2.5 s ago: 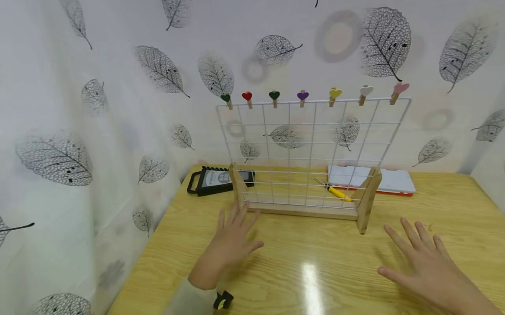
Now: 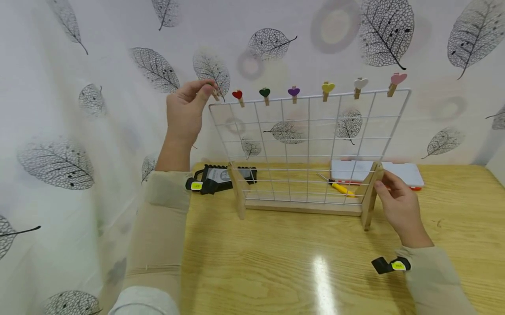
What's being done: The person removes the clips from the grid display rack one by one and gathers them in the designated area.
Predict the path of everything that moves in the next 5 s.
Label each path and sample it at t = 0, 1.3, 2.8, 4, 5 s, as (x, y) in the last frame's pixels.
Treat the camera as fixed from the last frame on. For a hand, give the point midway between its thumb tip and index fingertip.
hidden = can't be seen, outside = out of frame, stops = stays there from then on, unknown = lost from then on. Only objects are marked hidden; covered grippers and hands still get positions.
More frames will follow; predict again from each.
green heart clip: (215, 93) (243, 235) (246, 238) stops
red heart clip: (238, 97) (238, 97) (238, 97) (241, 96) (253, 202)
left hand: (213, 84) (245, 229) (220, 102) (242, 92) (254, 198)

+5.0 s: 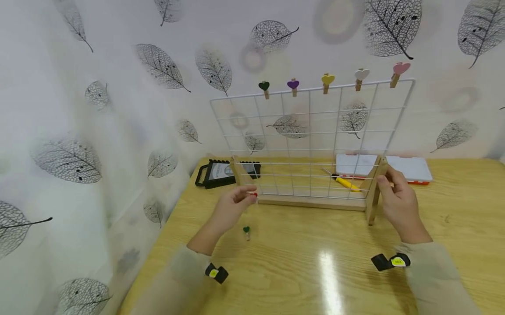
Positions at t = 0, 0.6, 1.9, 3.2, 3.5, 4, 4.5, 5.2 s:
red heart clip: (255, 197) (258, 224) (258, 232) stops
green heart clip: (264, 88) (264, 88) (264, 88) (266, 88) (263, 84) (268, 148) (273, 214) (267, 229)
left hand: (256, 193) (258, 221) (251, 163) (265, 82) (260, 79) (266, 143) (273, 213) (267, 226)

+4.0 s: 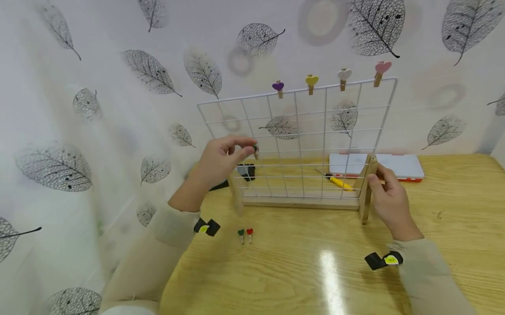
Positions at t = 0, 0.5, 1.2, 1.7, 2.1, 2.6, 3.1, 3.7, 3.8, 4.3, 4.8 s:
green heart clip: (256, 151) (265, 217) (260, 231) stops
purple heart clip: (279, 88) (279, 88) (279, 88) (279, 88) (279, 88) (279, 88) (280, 88) (277, 84) (271, 90) (244, 172) (236, 236)
left hand: (255, 145) (266, 215) (261, 228) (262, 222) (262, 144) (276, 83) (282, 84) (277, 82) (270, 87) (246, 168) (238, 232)

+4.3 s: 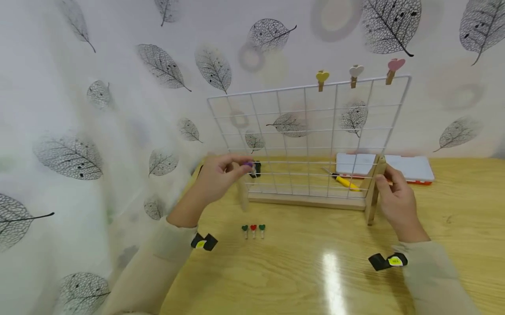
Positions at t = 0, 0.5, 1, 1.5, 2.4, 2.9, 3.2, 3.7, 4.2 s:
purple heart clip: (251, 167) (241, 231) (242, 248) (245, 249) (250, 252) stops
yellow heart clip: (322, 80) (322, 80) (322, 80) (322, 80) (322, 80) (322, 79) (323, 80) (324, 80) (296, 112)
left hand: (253, 164) (242, 228) (244, 247) (242, 243) (300, 98) (324, 76) (326, 77) (324, 75) (295, 109)

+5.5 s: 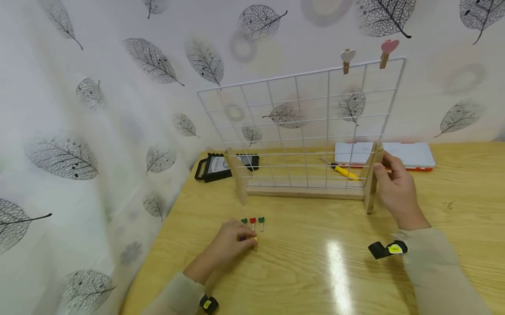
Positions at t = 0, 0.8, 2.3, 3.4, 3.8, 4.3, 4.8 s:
white heart clip: (347, 60) (347, 60) (348, 60) (341, 52) (297, 137) (262, 223) (261, 236)
left hand: (257, 240) (256, 239) (353, 53) (340, 49) (295, 134) (264, 221) (263, 237)

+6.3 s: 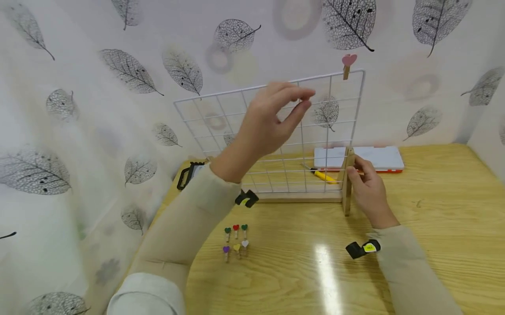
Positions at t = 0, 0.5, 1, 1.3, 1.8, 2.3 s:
pink heart clip: (348, 64) (348, 65) (348, 66) (347, 65) (331, 56) (254, 153)
left hand: (312, 99) (350, 59) (354, 60) (352, 60) (330, 53) (253, 151)

